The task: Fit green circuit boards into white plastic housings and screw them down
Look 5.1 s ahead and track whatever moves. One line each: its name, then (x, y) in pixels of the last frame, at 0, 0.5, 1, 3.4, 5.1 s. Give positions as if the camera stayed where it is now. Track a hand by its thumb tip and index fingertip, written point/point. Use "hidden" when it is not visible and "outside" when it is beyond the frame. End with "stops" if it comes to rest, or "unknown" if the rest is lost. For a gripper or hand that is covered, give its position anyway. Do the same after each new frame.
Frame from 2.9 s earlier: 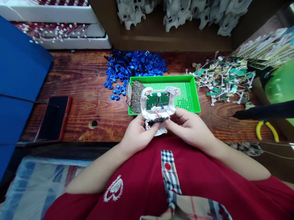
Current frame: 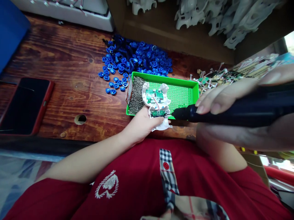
black electric screwdriver: hidden hidden (245, 96) (238, 109) (247, 74)

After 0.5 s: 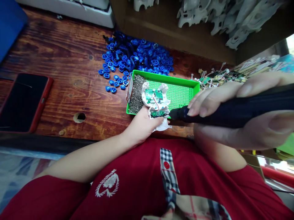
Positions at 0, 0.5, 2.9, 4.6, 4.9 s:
black electric screwdriver: hidden (249, 97) (243, 110) (254, 73) (253, 74)

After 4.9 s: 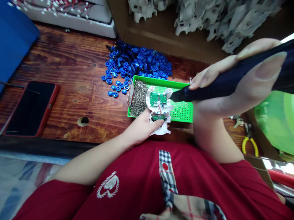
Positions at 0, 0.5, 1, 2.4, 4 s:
white plastic housing: (159, 110) (159, 110) (157, 108) (170, 124) (165, 122)
small green circuit board with wires: (159, 117) (159, 117) (157, 115) (169, 131) (164, 129)
black electric screwdriver: (237, 79) (244, 82) (253, 80) hidden hidden
left hand: (167, 121)/(164, 109) (168, 122)/(166, 112) (167, 119)/(166, 112) (175, 139)/(175, 124) (173, 136)/(171, 121)

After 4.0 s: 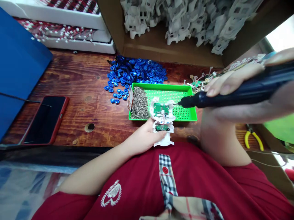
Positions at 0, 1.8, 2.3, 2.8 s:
white plastic housing: (163, 121) (160, 114) stops
small green circuit board with wires: (162, 128) (161, 120) (161, 124) (162, 121)
left hand: (170, 133)/(168, 120) (172, 126)/(165, 115) (172, 130)/(165, 117) (172, 129)/(168, 116)

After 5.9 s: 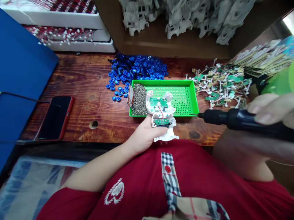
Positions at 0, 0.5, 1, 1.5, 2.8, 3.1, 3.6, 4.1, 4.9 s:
white plastic housing: (162, 116) (168, 117) (175, 123) (176, 123) (180, 124) (186, 118) (240, 151) outside hidden
small green circuit board with wires: (162, 122) (168, 124) (174, 131) (175, 133) hidden hidden hidden hidden hidden
black electric screwdriver: hidden (263, 125) (293, 111) stops
left hand: (171, 130)/(168, 116) (177, 133)/(173, 118) (180, 138)/(178, 117) (181, 138)/(180, 118) (178, 141)/(183, 129) (181, 132)/(186, 115) (203, 145)/(240, 122) (193, 126)/(216, 104) (181, 116)/(192, 99)

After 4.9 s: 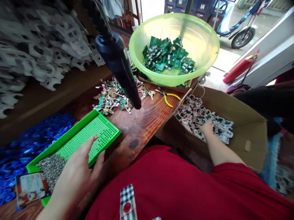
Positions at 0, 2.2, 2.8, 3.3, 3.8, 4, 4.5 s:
white plastic housing: hidden outside outside outside (75, 197) (75, 200) (62, 210)
square green circuit board: hidden hidden (23, 216) (69, 179) (39, 202) (52, 195) (50, 197)
left hand: (105, 153)/(98, 134) outside outside/(26, 175) outside (29, 187)/(57, 164) (31, 185)/(56, 163) (8, 202)/(43, 172)

